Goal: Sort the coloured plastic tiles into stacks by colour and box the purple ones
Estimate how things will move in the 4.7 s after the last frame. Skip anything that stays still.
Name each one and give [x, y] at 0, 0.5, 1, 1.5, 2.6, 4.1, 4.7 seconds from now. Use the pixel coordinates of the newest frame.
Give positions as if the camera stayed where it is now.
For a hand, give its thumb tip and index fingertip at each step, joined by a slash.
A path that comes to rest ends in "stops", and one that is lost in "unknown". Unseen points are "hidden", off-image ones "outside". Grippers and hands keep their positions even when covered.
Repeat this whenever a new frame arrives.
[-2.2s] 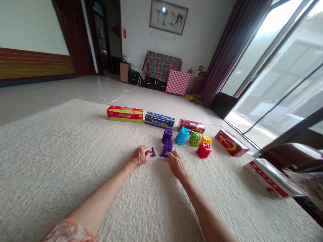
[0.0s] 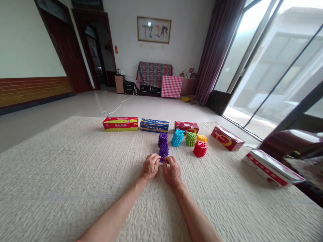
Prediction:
red and yellow cardboard box: [121, 124] [121, 124] [121, 124] [121, 124] [121, 124] [117, 150] [123, 168]
left hand: [158, 159]/[162, 158] [160, 159]/[164, 157] [159, 159]/[163, 157] [160, 160]/[161, 159] [143, 155]/[147, 154] [114, 153]/[117, 155] [118, 169]/[124, 162]
right hand: [166, 163]/[163, 160] [168, 160]/[165, 159] [168, 161]/[165, 159] [169, 162]/[167, 159] [151, 163]/[148, 162] [131, 155]/[128, 151] [138, 174]/[135, 173]

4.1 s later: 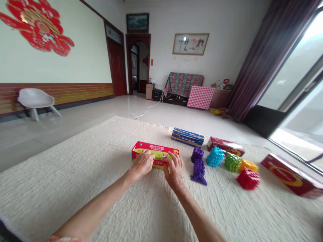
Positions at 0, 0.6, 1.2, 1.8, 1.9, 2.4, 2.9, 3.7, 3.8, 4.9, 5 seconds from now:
red and yellow cardboard box: [155, 156] [164, 178] [166, 179] [164, 180] [165, 177] [163, 172] [163, 172] [170, 167] [169, 166] [170, 165] [170, 164]
left hand: [152, 158]/[154, 161] [158, 176]/[163, 171] unknown
right hand: [168, 165]/[165, 160] [178, 189]/[175, 187] [186, 191]/[182, 185] [191, 194]/[188, 185] [191, 194]/[188, 186] [190, 195]/[188, 186] [193, 180]/[191, 173] [195, 174]/[192, 166] [195, 175]/[193, 166] [195, 177]/[195, 168] [195, 177]/[195, 168]

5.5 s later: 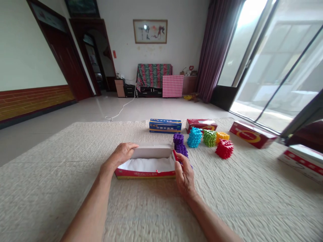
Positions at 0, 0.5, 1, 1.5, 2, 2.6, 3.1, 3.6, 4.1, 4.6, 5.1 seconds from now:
left hand: [131, 150]/[140, 148] [131, 150]/[140, 148] [131, 150]/[139, 148] [131, 150]/[139, 148] [121, 156]/[129, 152] [122, 156]/[130, 152] [123, 155]/[131, 152] [123, 156]/[131, 152] [123, 156]/[130, 153] [122, 158]/[130, 154] [122, 159]/[130, 156]

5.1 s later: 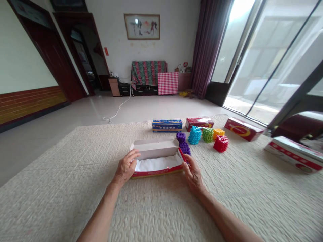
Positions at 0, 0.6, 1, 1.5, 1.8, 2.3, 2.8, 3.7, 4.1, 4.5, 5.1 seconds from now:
red and yellow cardboard box: [157, 161] [157, 161] [154, 162] [153, 161] [153, 161] [152, 154] [153, 154] [151, 155] [149, 156] stops
purple square tile with round hole: hidden hidden hidden hidden [187, 150] [184, 149] [189, 145] [139, 162] stops
left hand: [134, 159]/[141, 156] [141, 156]/[145, 152] [143, 154]/[145, 152] [139, 153]/[144, 153] [138, 150]/[143, 152] [136, 143]/[140, 143] [138, 144]/[142, 144] [137, 142]/[140, 143] stops
right hand: [185, 163]/[183, 156] [193, 160]/[192, 157] [192, 161]/[191, 159] [199, 163]/[198, 165] [197, 156]/[194, 154] [187, 153]/[184, 151] [190, 143]/[190, 141] [141, 156]/[142, 156] [169, 139]/[168, 141] [187, 149]/[184, 149] [187, 151]/[184, 149]

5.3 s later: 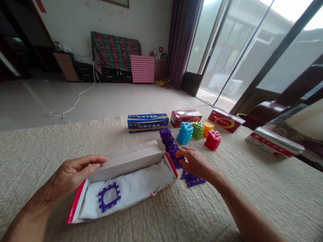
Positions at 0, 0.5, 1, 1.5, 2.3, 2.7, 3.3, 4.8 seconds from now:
red and yellow cardboard box: [126, 182] [126, 183] [126, 184] [120, 184] [129, 182] [126, 183] [125, 183] [123, 182]
solid purple square tile: [178, 158] [180, 167] [179, 168] [133, 177] [108, 198] stops
solid purple square tile: hidden hidden hidden hidden [174, 154] [174, 154] [175, 154] [125, 183]
right hand: [184, 160]/[178, 160] [183, 164]/[179, 165] [181, 174]/[176, 167] [137, 189]/[129, 175] [162, 145]/[161, 148] [178, 162]/[174, 152] [185, 157]/[181, 156] [129, 196]/[124, 180]

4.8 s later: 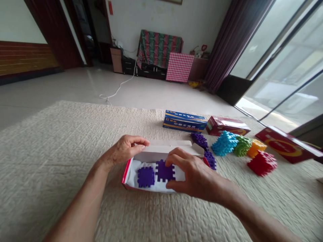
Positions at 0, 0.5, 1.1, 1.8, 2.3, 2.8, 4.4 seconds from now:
solid purple square tile: [165, 171] [145, 177] stops
purple square tile with window grid: hidden hidden [211, 159] [211, 160] [219, 179] [221, 181] [169, 177]
right hand: [170, 183]/[167, 167] [150, 183]/[148, 171] [223, 162]/[219, 158] [218, 164]/[216, 162] [219, 176]/[217, 174] [220, 183]/[218, 177] [175, 173]/[170, 175]

